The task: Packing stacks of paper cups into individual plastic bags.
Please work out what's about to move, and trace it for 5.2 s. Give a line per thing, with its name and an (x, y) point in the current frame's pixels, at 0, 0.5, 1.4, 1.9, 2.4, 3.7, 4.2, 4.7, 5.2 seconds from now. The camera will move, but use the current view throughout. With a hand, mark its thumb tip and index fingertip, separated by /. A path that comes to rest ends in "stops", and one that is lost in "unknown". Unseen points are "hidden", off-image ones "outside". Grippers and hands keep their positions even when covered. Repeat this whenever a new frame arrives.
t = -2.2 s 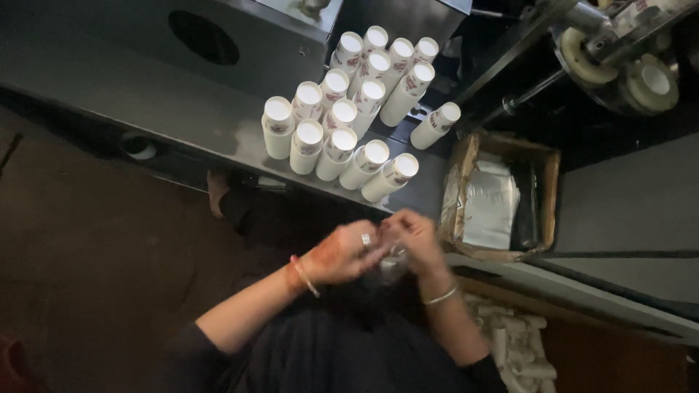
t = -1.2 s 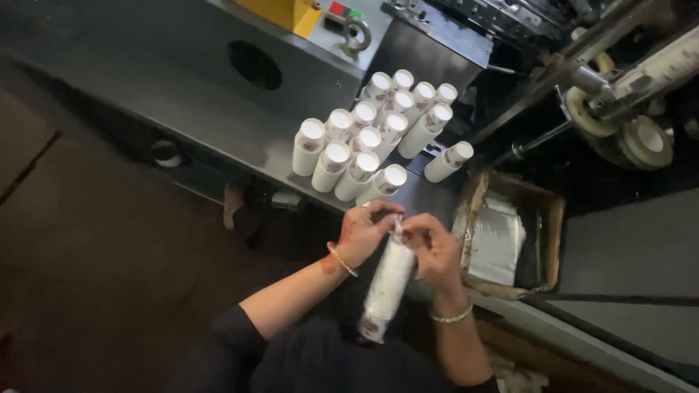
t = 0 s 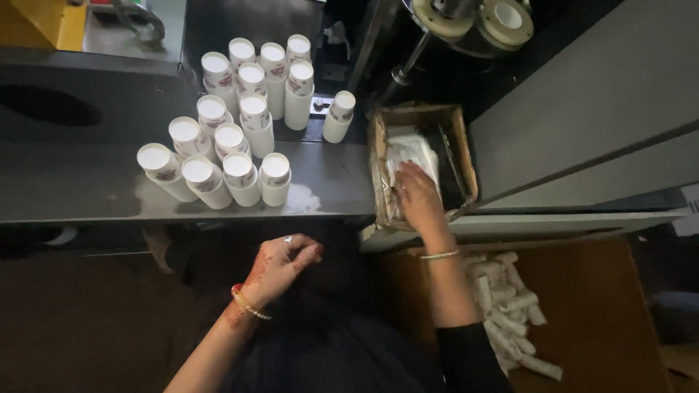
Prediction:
stack of white paper cups: (298, 94) (298, 94) (298, 94) (298, 94) (298, 94) (298, 94) (298, 94) (324, 176) (326, 263)
clear plastic bag: hidden hidden (401, 249) (337, 259) (311, 262) (314, 251) (333, 256) (330, 175) (317, 261)
left hand: (315, 250)/(316, 249) (326, 255)/(328, 248) (324, 258)/(328, 249) (303, 240)/(319, 242) (302, 247)/(298, 254) (285, 238)/(291, 229) (321, 267)/(318, 263) (294, 189)/(298, 186) (292, 219)/(293, 212)
right hand: (403, 189)/(401, 177) (386, 211)/(384, 204) (401, 212)/(396, 207) (337, 239)/(332, 240) (318, 167)/(314, 168) (312, 243)/(312, 249) (301, 228)/(303, 227) (328, 164)/(327, 156) (308, 211)/(306, 208)

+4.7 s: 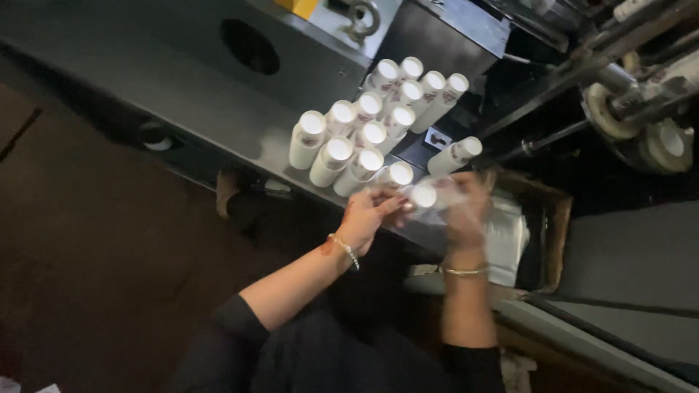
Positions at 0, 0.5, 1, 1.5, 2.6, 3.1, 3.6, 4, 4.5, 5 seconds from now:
stack of white paper cups: (419, 200) (383, 278) (388, 293) (383, 307) hidden hidden hidden hidden hidden hidden
clear plastic bag: (439, 203) (385, 274) (393, 290) (388, 299) hidden hidden hidden hidden hidden hidden
clear plastic bag: hidden hidden hidden hidden (511, 239) (420, 273) (413, 275) (393, 278) stops
left hand: (400, 201)/(403, 200) (377, 225)/(380, 219) (404, 284)/(410, 268) (403, 301)/(408, 282) (395, 250)/(394, 252) (411, 258)/(401, 262) (404, 251)/(404, 250) (393, 248)/(383, 246) (391, 244)/(390, 237) (394, 249)/(389, 255)
right hand: (443, 193)/(445, 186) (401, 225)/(400, 222) (428, 249)/(434, 249) (422, 306)/(427, 285) (511, 248)/(516, 244) (449, 291)/(440, 291) (454, 257)/(432, 256) (401, 255)/(395, 246) (412, 268)/(414, 265) (400, 255)/(400, 255)

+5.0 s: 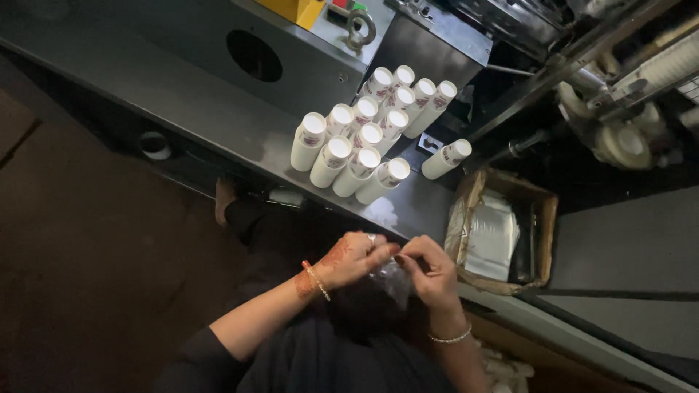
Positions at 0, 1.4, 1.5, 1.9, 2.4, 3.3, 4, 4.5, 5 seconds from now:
stack of white paper cups: (382, 180) (374, 293) (375, 297) (373, 307) hidden hidden hidden hidden hidden
stack of white paper cups: (391, 129) (391, 129) (391, 129) (391, 129) (391, 129) (391, 129) (384, 188) stops
clear plastic bag: (391, 281) (375, 286) (377, 289) (373, 306) hidden hidden hidden hidden hidden
left hand: (391, 251)/(386, 257) (376, 217)/(379, 212) (383, 223)/(387, 219) (409, 285)/(405, 268) (338, 153)/(336, 147) (335, 167)/(343, 161) (329, 188)/(337, 187) (329, 209)/(335, 209) (370, 232)/(374, 230)
right hand: (397, 256)/(397, 256) (386, 227)/(386, 224) (387, 241)/(386, 237) (405, 302)/(409, 286) (464, 268)/(466, 259) (404, 137)/(408, 129) (394, 193)/(408, 183) (502, 224)/(501, 215) (495, 249)/(495, 244)

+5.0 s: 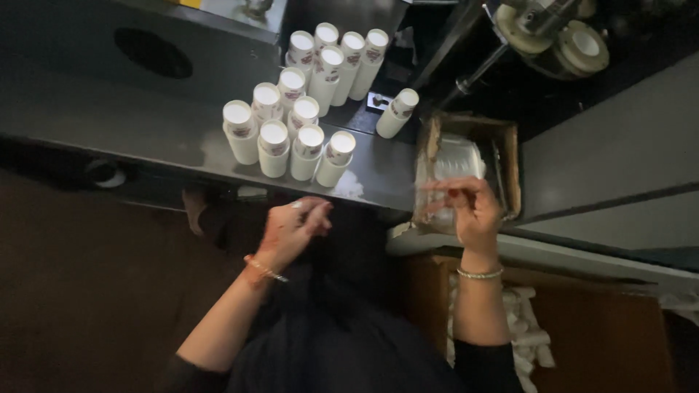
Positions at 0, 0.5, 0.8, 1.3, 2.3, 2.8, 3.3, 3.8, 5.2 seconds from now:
stack of white paper cups: (335, 158) (335, 158) (335, 158) (335, 158) (351, 227) (351, 239) hidden hidden hidden
clear plastic bag: (433, 200) (379, 245) (340, 246) (344, 239) (351, 227) (357, 227) hidden hidden hidden
left hand: (322, 207)/(327, 204) (351, 213)/(353, 210) (343, 221)/(341, 209) (362, 253)/(358, 246) (337, 166)/(338, 162) (366, 215)/(365, 192) (323, 184)/(321, 176) (284, 221)/(286, 215) (287, 205)/(286, 194)
right hand: (449, 191)/(447, 186) (391, 229)/(376, 226) (368, 227)/(364, 231) (342, 206)/(345, 207) (356, 166)/(355, 162) (381, 146)/(381, 139) unknown

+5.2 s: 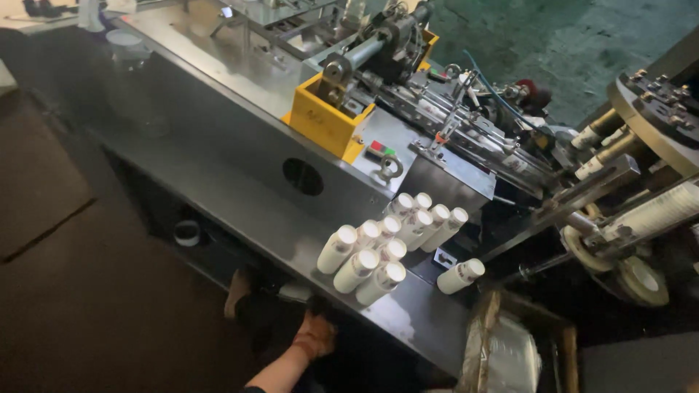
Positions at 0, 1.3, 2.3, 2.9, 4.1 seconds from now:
stack of white paper cups: (460, 276) (460, 276) (460, 276) (446, 298) (392, 300)
stack of white paper cups: hidden (399, 308) (386, 287) (393, 263) (393, 263)
left hand: (333, 336)/(334, 324) (381, 333)/(376, 326) (393, 320)/(385, 333) (382, 345)/(374, 346) (390, 319)/(386, 332)

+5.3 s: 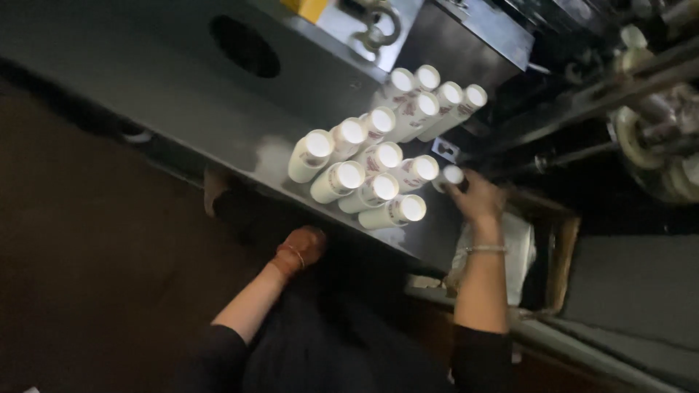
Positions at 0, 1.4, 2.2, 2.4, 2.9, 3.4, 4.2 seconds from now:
stack of white paper cups: (392, 212) (392, 212) (392, 212) (392, 212) (395, 200) (360, 254) (379, 346)
short stack of paper cups: (449, 178) (434, 154) stops
clear plastic bag: hidden (387, 264) (393, 242) (391, 227) (415, 205) (365, 255) (370, 332)
left hand: (329, 243)/(324, 240) (374, 239)/(374, 239) (386, 228)/(380, 236) (386, 242)/(382, 235) (387, 178)/(389, 177) (355, 205)/(353, 200) (398, 304)/(396, 282)
right hand: (447, 181)/(465, 165) (422, 263)/(407, 262) (392, 226)/(392, 224) (390, 206)/(390, 205) (421, 168)/(420, 163) (382, 204)/(382, 196) (393, 315)/(403, 299)

